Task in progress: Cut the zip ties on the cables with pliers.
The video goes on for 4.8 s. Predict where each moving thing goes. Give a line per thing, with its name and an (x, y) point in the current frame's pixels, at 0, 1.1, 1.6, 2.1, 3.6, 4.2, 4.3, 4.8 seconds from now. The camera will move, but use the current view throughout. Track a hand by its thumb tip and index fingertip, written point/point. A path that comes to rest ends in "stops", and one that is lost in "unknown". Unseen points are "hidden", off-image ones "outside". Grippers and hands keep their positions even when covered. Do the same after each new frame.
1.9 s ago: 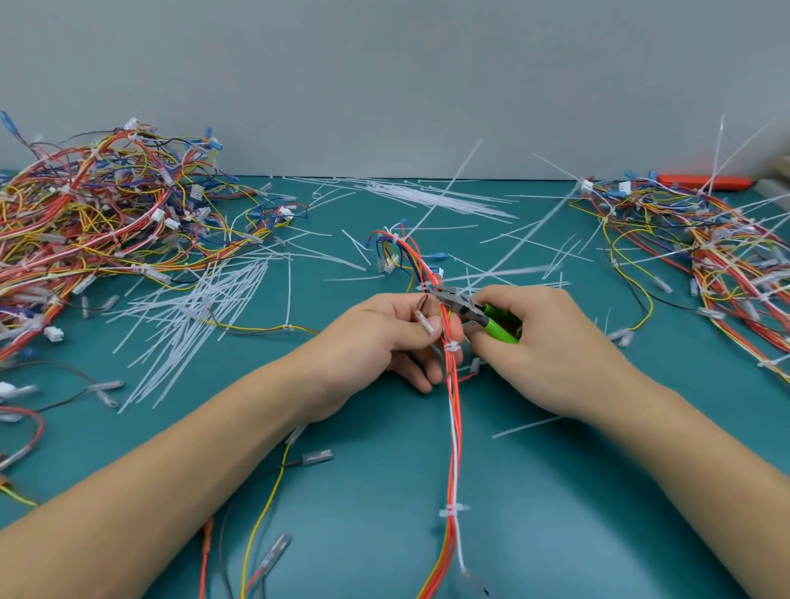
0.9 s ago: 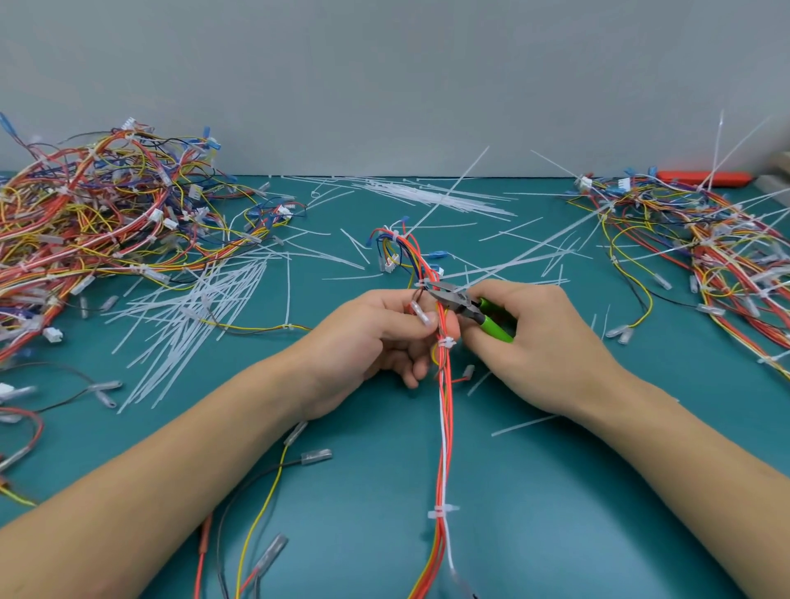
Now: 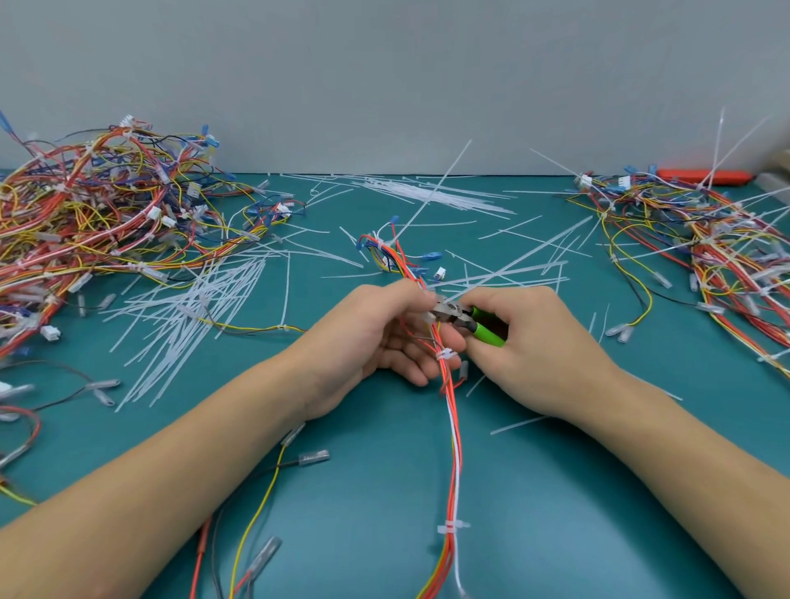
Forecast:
green-handled cutting pliers: (476, 326) (478, 313) stops
red, yellow and white cable harness: (449, 385) (419, 368) (405, 367) (405, 362) (411, 365) stops
left hand: (434, 300)/(465, 346) (442, 306)/(443, 340) (437, 309)/(428, 339) (432, 310)/(422, 334) (436, 308)/(427, 336) stops
right hand: (471, 331)/(466, 337) (462, 319)/(453, 320) (458, 316)/(470, 335) (461, 315)/(451, 301) (459, 314)/(474, 328) (460, 317)/(455, 320) (457, 316)/(455, 319) (457, 314)/(466, 328)

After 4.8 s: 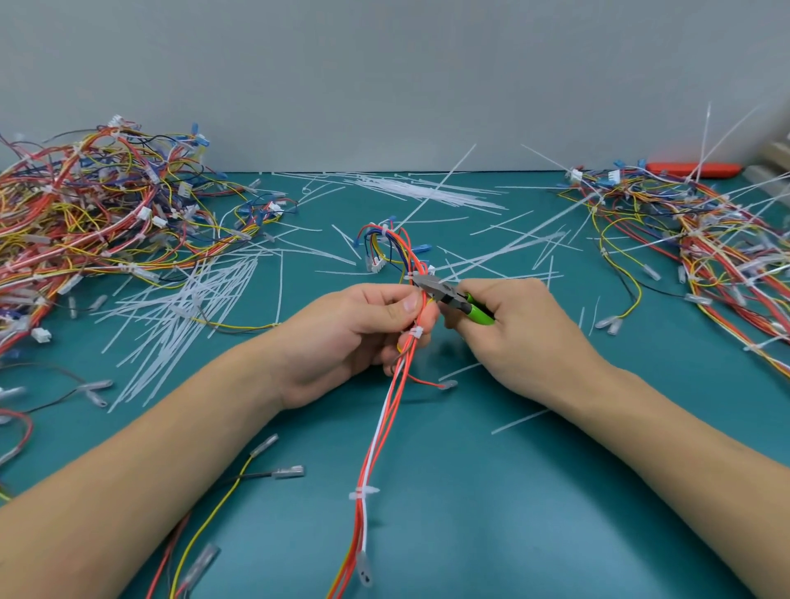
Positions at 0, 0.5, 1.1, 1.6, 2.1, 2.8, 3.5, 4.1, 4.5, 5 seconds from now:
green-handled cutting pliers: (465, 304) (467, 305) (466, 305) (466, 305) (468, 306) (467, 307) (469, 304) (507, 271) (504, 298) (505, 265)
red, yellow and white cable harness: (405, 363) (425, 363) (419, 362) (421, 366) (420, 364) (416, 362) (419, 364) (425, 346) (420, 345) (403, 370)
left hand: (427, 303)/(420, 331) (423, 301)/(446, 327) (425, 302)/(430, 324) (428, 306)/(433, 331) (427, 304)/(432, 327) (425, 300)/(431, 327) (429, 301)/(433, 329) (419, 284)/(440, 303) (417, 284)/(403, 290) (444, 295)/(411, 292)
right hand: (448, 309)/(457, 323) (447, 310)/(455, 326) (443, 311)/(456, 324) (445, 310)/(463, 327) (446, 313)/(462, 333) (444, 312)/(455, 326) (445, 303)/(460, 325) (467, 271)/(467, 299) (497, 280)/(452, 305) (458, 267)/(450, 270)

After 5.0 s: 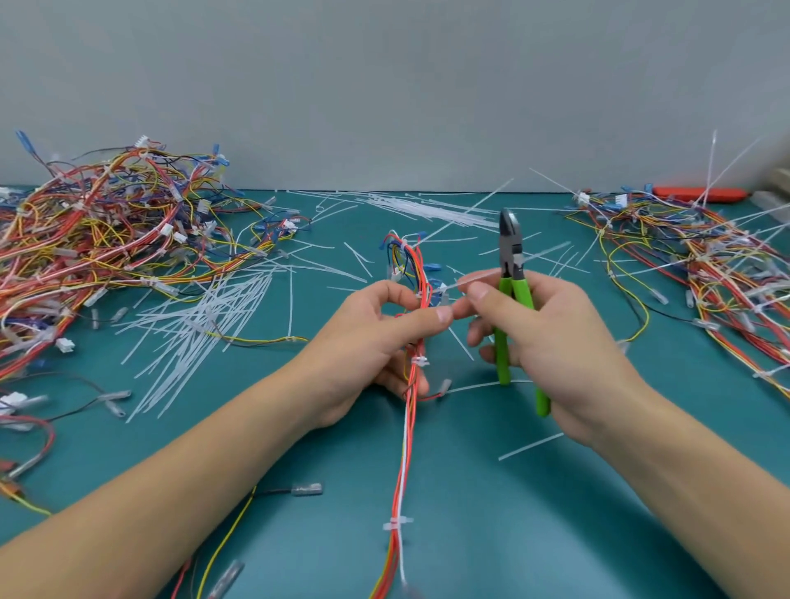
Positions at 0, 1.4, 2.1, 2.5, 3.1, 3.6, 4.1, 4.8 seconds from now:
green-handled cutting pliers: (513, 288) (523, 287) (482, 322) (482, 323) (486, 322) (544, 285) (541, 283) (527, 286)
red, yellow and white cable harness: (412, 388) (395, 399) (408, 391) (408, 392) (406, 395) (397, 388) (435, 423) (436, 447)
left hand: (454, 316)/(421, 311) (428, 320)/(442, 326) (419, 296)/(433, 301) (418, 297)/(429, 301) (419, 298)/(429, 302) (419, 288)/(429, 301) (454, 317)/(442, 342) (442, 300)/(446, 314)
right hand: (468, 289)/(460, 292) (481, 284)/(479, 302) (458, 325)/(482, 338) (459, 325)/(485, 342) (453, 317)/(499, 348) (509, 265)/(488, 282) (491, 276)/(479, 274) (480, 285)/(476, 284)

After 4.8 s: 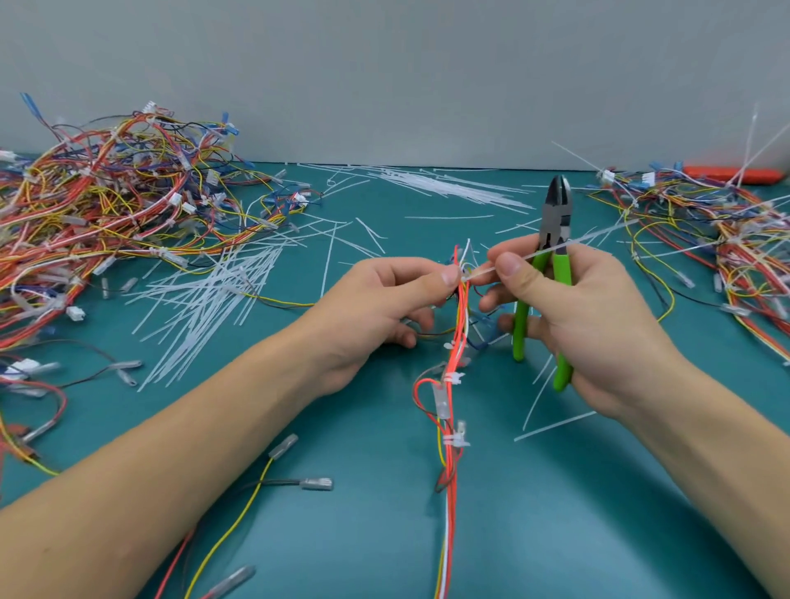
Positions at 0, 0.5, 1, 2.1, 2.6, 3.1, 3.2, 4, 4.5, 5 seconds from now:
green-handled cutting pliers: (552, 263) (549, 262) (528, 274) (494, 286) (493, 289) (478, 268) (477, 267) (501, 314) (501, 331) (477, 271)
red, yellow and white cable harness: (449, 426) (446, 417) (432, 392) (461, 401) (469, 411) stops
left hand: (461, 276)/(464, 291) (452, 272)/(460, 270) (430, 244)/(432, 243) (445, 250)/(449, 238) (456, 258)/(459, 245) stops
right hand: (501, 262)/(497, 260) (501, 255)/(487, 262) (485, 262)/(471, 289) (462, 277)/(465, 329) (462, 279)/(478, 339) (464, 274)/(486, 338) (463, 272)/(484, 338) (474, 267)/(445, 321) (468, 276)/(456, 329) (464, 272)/(482, 337)

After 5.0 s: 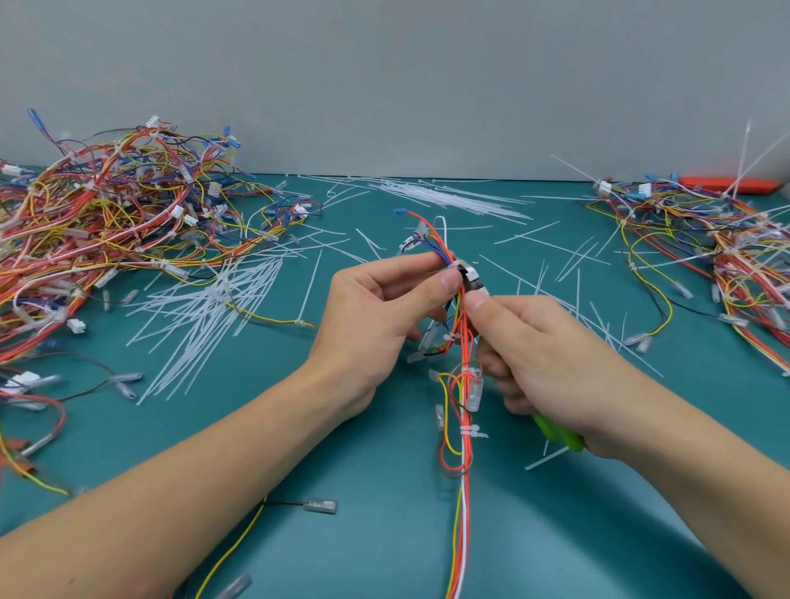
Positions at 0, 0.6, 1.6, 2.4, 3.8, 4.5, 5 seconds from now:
green-handled cutting pliers: (475, 284) (526, 284) (600, 258) (651, 245) (536, 286) (550, 275) (501, 302)
red, yellow and white cable harness: (465, 427) (464, 434) (538, 402) (566, 398) (532, 412) (511, 425) (531, 431)
left hand: (454, 276)/(457, 261) (474, 304)/(484, 290) (390, 307)/(412, 294) (409, 300)/(400, 290) (459, 285)/(459, 285) (480, 305)/(482, 289) (429, 262)/(437, 267)
right hand: (463, 285)/(481, 350) (474, 285)/(471, 287) (549, 268)/(546, 236) (616, 228)/(609, 213) (486, 294)/(489, 285) (490, 271)/(498, 268) (471, 304)/(477, 311)

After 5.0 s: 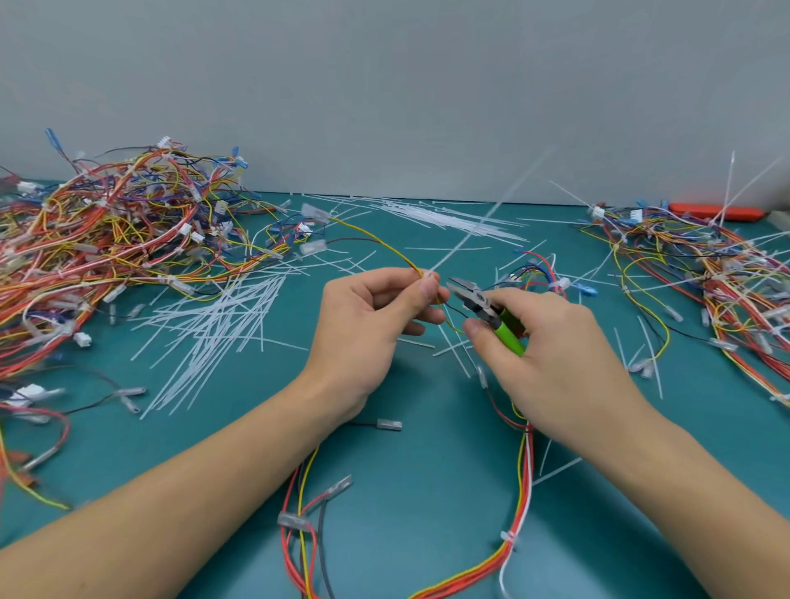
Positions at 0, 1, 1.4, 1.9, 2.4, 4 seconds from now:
green-handled cutting pliers: (499, 324) (500, 328) (548, 290) (655, 361) stops
red, yellow and white cable harness: (527, 451) (526, 464) (528, 459) (533, 448) (517, 438) (123, 229)
left hand: (429, 284)/(437, 288) (448, 309)/(458, 307) (444, 299)/(446, 307) (513, 369)/(496, 373) (544, 346)/(527, 361) (137, 258)/(103, 222)
right hand: (469, 325)/(475, 332) (474, 321)/(483, 343) (505, 273)/(508, 309) (625, 329)/(646, 346) (616, 326)/(637, 338) (620, 318)/(629, 316)

